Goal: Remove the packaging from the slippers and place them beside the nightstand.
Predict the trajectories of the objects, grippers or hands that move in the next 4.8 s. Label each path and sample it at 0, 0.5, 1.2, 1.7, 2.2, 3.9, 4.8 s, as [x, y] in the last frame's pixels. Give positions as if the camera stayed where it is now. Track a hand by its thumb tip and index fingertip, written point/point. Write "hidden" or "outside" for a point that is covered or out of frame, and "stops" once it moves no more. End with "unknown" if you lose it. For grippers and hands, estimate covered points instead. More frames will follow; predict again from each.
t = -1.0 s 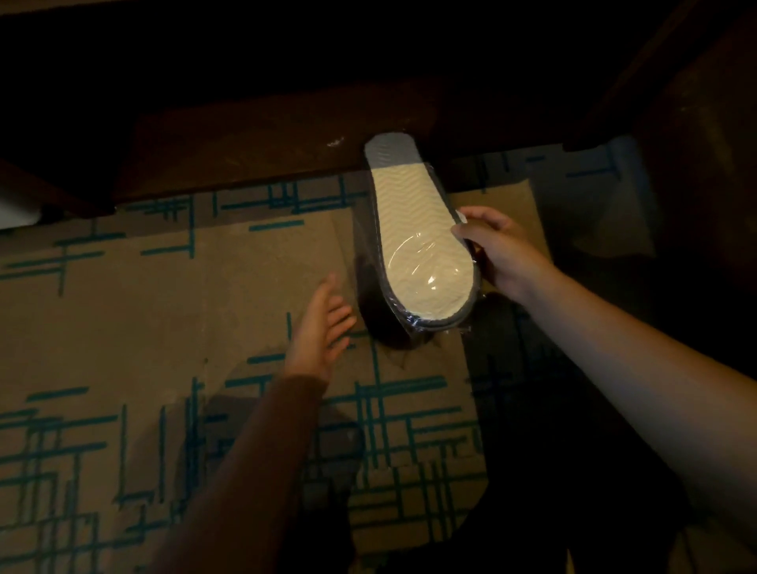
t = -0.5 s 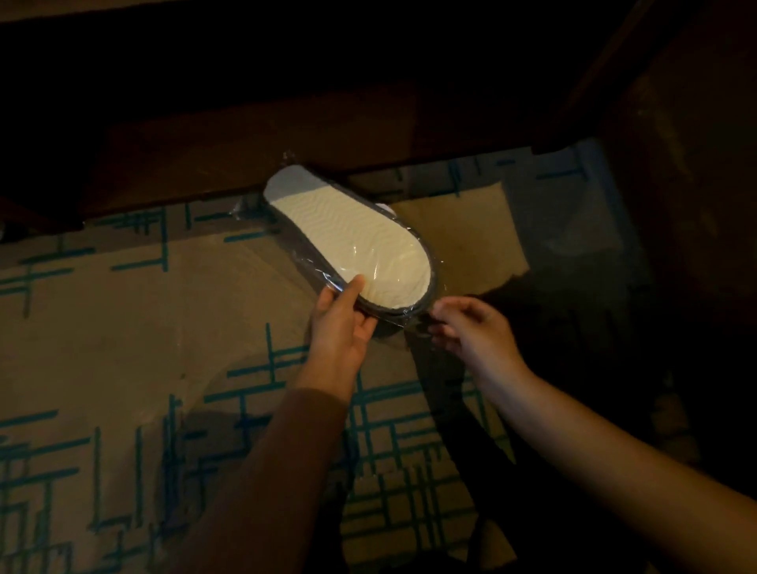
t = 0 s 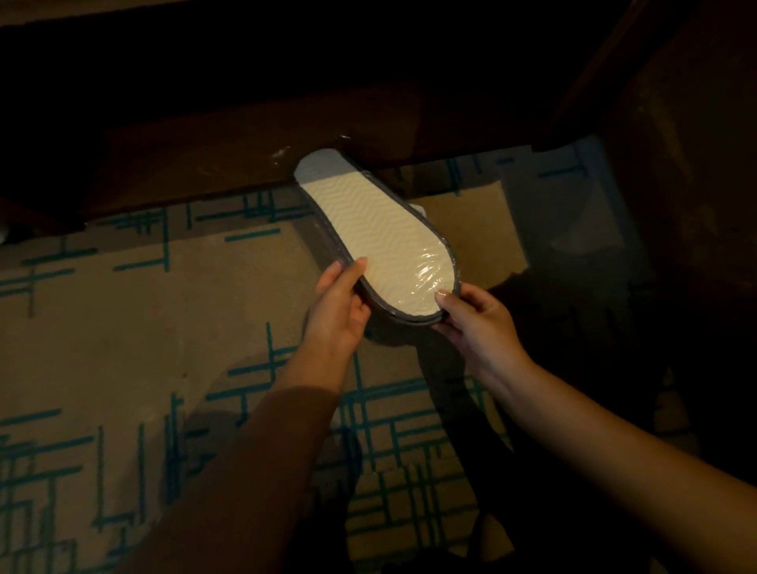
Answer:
white slipper with dark trim: [378, 237] [391, 264] [410, 300] [430, 329] [467, 309] [583, 329] [539, 363]
clear plastic wrapper: [358, 219] [328, 218] [329, 180] [343, 180] [365, 185] [386, 187] [386, 187]
left hand: [367, 260]/[360, 249] [317, 225]/[326, 227] [370, 247]/[379, 251] [346, 274]/[351, 275] [350, 300]/[360, 257] [430, 319]/[429, 286] [466, 368]/[467, 304]
right hand: [437, 294]/[433, 289] [467, 315]/[474, 294] [453, 375]/[462, 359] [485, 411]/[469, 382] [518, 426]/[495, 397] [647, 439]/[670, 455] [533, 421]/[538, 386]

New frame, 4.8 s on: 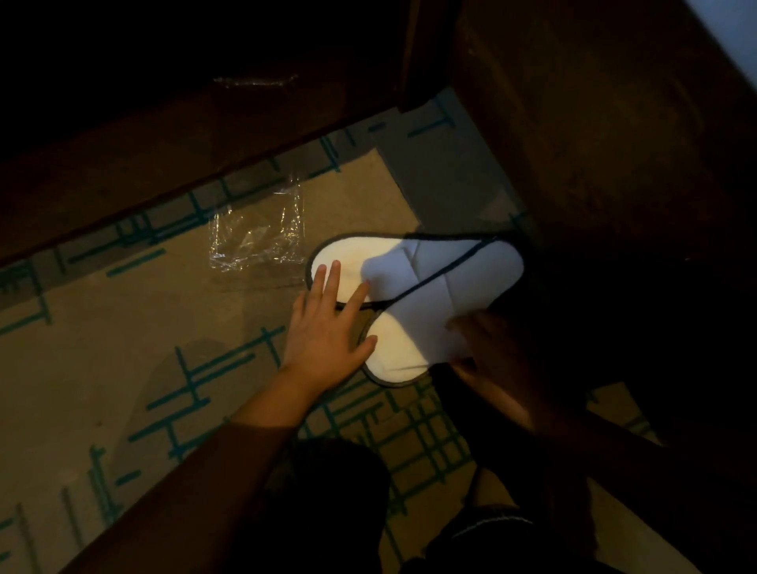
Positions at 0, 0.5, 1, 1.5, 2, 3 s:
white slipper with dark trim: [444, 310] [434, 347] [430, 344] [421, 315] [426, 299] [431, 281]
white slipper with dark trim: [396, 265] [401, 271] [398, 262] [393, 247] [394, 230] [400, 212]
left hand: [377, 334]/[364, 274] [376, 336]/[368, 287] [376, 386]/[370, 303] [378, 363]/[367, 285] [382, 348]/[372, 270] [386, 327]/[374, 253]
right hand: [449, 364]/[448, 331] [432, 399]/[414, 330] [431, 379]/[417, 315] [436, 327]/[408, 257] [429, 306]/[408, 241] [438, 286]/[417, 224]

